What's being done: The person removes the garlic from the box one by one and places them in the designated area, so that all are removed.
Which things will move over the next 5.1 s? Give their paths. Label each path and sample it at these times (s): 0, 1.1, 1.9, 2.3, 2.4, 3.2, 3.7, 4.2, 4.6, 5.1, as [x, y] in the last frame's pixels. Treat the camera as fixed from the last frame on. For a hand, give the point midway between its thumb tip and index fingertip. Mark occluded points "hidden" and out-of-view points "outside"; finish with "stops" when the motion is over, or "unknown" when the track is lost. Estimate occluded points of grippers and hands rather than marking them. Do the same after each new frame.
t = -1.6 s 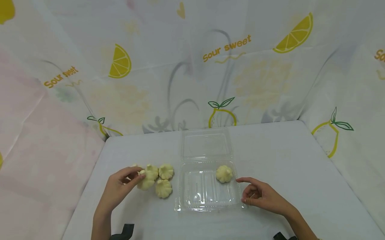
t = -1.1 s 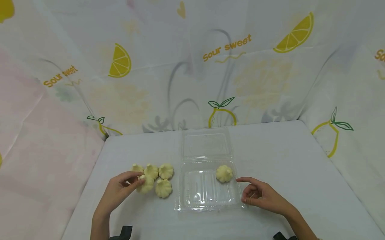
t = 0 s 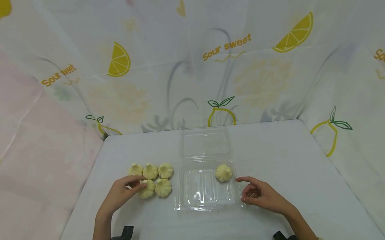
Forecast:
left hand: [141, 184] [141, 185] [151, 179] [158, 175] [160, 175] [175, 171] [184, 169] [193, 168] [199, 167] [204, 166]

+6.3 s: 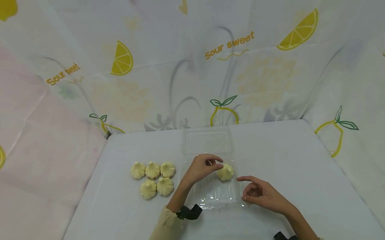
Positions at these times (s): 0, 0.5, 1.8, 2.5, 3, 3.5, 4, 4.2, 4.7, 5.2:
white garlic bulb: [226, 173] [226, 173] [225, 176] [225, 176] [224, 177] [220, 176] [212, 173] [209, 173] [202, 173] [194, 173]
left hand: [218, 165] [223, 167] [225, 173] [224, 172] [222, 171] [216, 170] [209, 168] [205, 168] [197, 168] [189, 169]

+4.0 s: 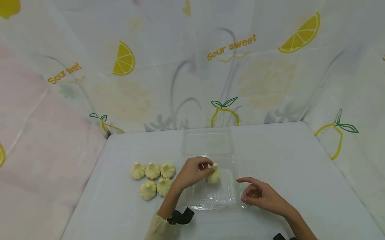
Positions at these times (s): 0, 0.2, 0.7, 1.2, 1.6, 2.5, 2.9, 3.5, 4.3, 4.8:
white garlic bulb: [213, 175] [210, 174] [203, 174] [195, 174] [186, 173] [164, 172] [155, 173] [143, 174] [135, 179] [133, 182]
left hand: [209, 169] [206, 169] [198, 169] [189, 170] [179, 169] [156, 168] [146, 168] [133, 169] [124, 174] [123, 176]

